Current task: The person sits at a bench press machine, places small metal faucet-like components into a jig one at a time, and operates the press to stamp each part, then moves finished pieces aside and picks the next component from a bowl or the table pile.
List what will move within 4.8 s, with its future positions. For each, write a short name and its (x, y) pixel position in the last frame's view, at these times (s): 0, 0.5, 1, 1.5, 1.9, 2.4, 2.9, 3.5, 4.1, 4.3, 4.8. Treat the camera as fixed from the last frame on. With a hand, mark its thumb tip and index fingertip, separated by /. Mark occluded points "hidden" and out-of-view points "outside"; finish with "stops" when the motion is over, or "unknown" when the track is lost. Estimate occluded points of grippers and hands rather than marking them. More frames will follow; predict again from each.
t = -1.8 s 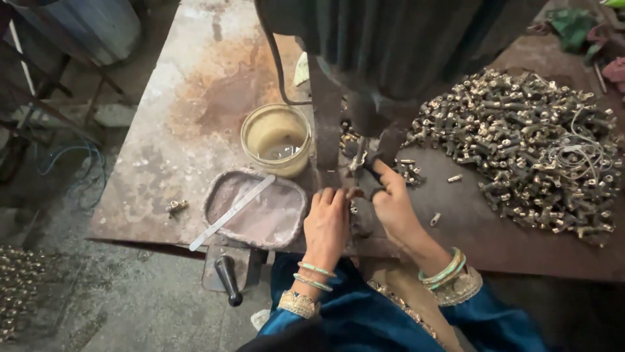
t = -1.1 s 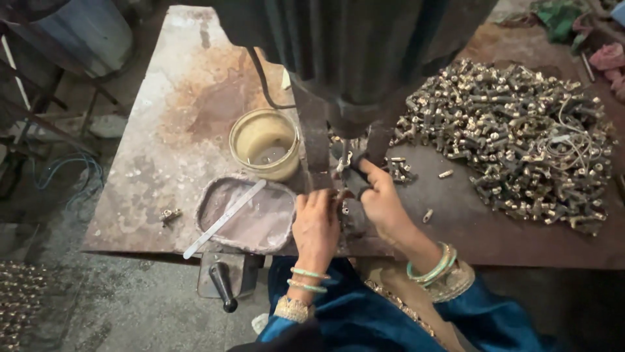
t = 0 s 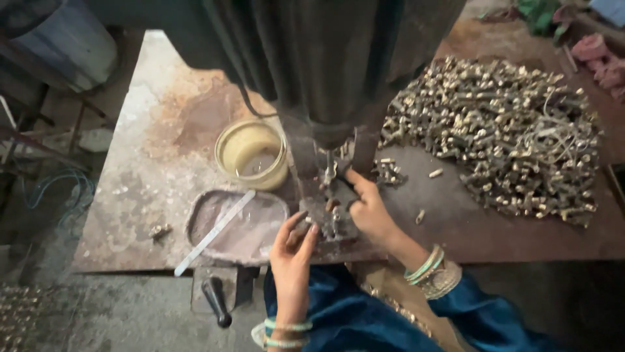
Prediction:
black hand-held clamp tool: (343, 186) (342, 185) (346, 186) (355, 197) (353, 212) (360, 238) (349, 209) (346, 189) (343, 174) (337, 176) (345, 171)
small brass valve fitting: (330, 172) (329, 171) (332, 172) (337, 183) (336, 204) (318, 215) hidden hidden hidden hidden hidden
small brass valve fitting: (336, 219) (336, 219) (336, 219) (336, 219) (335, 214) (334, 209) (332, 203) (332, 178) (325, 176) (319, 179) (327, 170)
small brass valve fitting: hidden hidden hidden hidden hidden hidden hidden hidden (364, 246) (367, 225) (321, 202)
left hand: (314, 231)/(306, 213) (314, 232)/(304, 215) (305, 211)/(290, 190) (304, 198)/(296, 175) (303, 220)/(303, 202) (317, 219)/(315, 205) (330, 219)/(321, 199) (361, 240)/(359, 219) (369, 248)/(371, 238) (358, 241)/(359, 217) (336, 234)/(334, 212)
right hand: (347, 196)/(326, 176) (346, 199)/(325, 177) (346, 195)/(328, 180) (352, 194)/(340, 175) (359, 216)/(351, 192) (370, 243)/(353, 223) (357, 220)/(348, 191) (349, 203)/(334, 179) (339, 182)/(323, 178) (338, 186)/(317, 180) (339, 184)/(325, 174)

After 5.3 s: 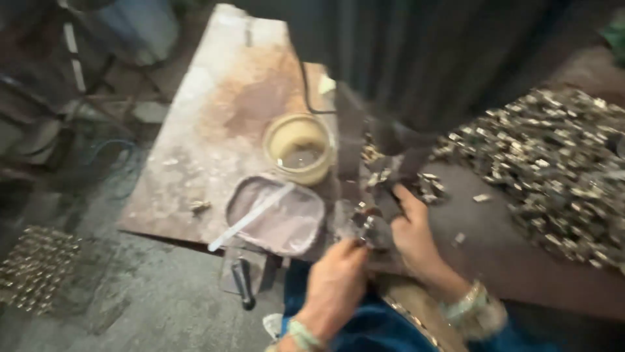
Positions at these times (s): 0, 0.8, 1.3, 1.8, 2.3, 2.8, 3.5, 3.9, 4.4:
black hand-held clamp tool: (387, 197) (389, 193) (382, 194) (385, 194) (382, 195) (382, 198) (386, 227) (372, 226) (389, 199)
small brass valve fitting: (378, 178) (375, 181) (367, 181) (371, 180) (374, 178) (372, 183) (367, 212) (288, 144) hidden
small brass valve fitting: (368, 225) (368, 225) (368, 225) (368, 225) (368, 225) (368, 225) (368, 225) (368, 225) (380, 179)
left hand: (360, 264)/(361, 255) (290, 240)/(293, 233) (344, 252)/(341, 243) (344, 242)/(339, 232) (355, 218)/(354, 205) (342, 237)/(336, 217) (350, 212)/(347, 197) (302, 179)/(293, 156) (375, 197)/(370, 176)
right hand: (397, 209)/(391, 179) (387, 206)/(375, 184) (379, 202)/(366, 186) (383, 202)/(368, 182) (386, 211)/(375, 181) (383, 208)/(369, 189) (396, 233)/(385, 206) (392, 242)/(371, 222) (387, 206)/(381, 186)

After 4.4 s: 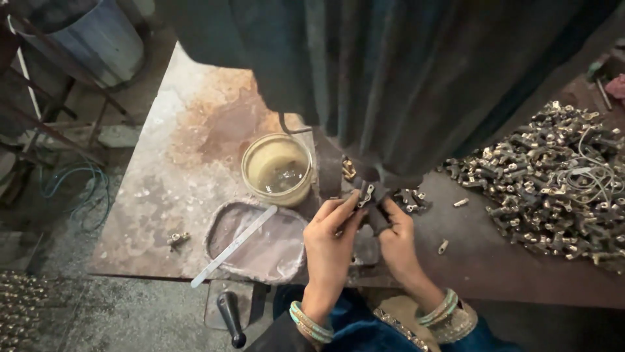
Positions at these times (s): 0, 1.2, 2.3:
black hand-held clamp tool: (376, 211) (367, 206) (364, 201)
left hand: (363, 214)/(356, 193) (390, 232)/(394, 231) (376, 256)/(380, 240)
right hand: (374, 218)/(367, 199) (374, 228)/(370, 197) (371, 211)/(351, 191)

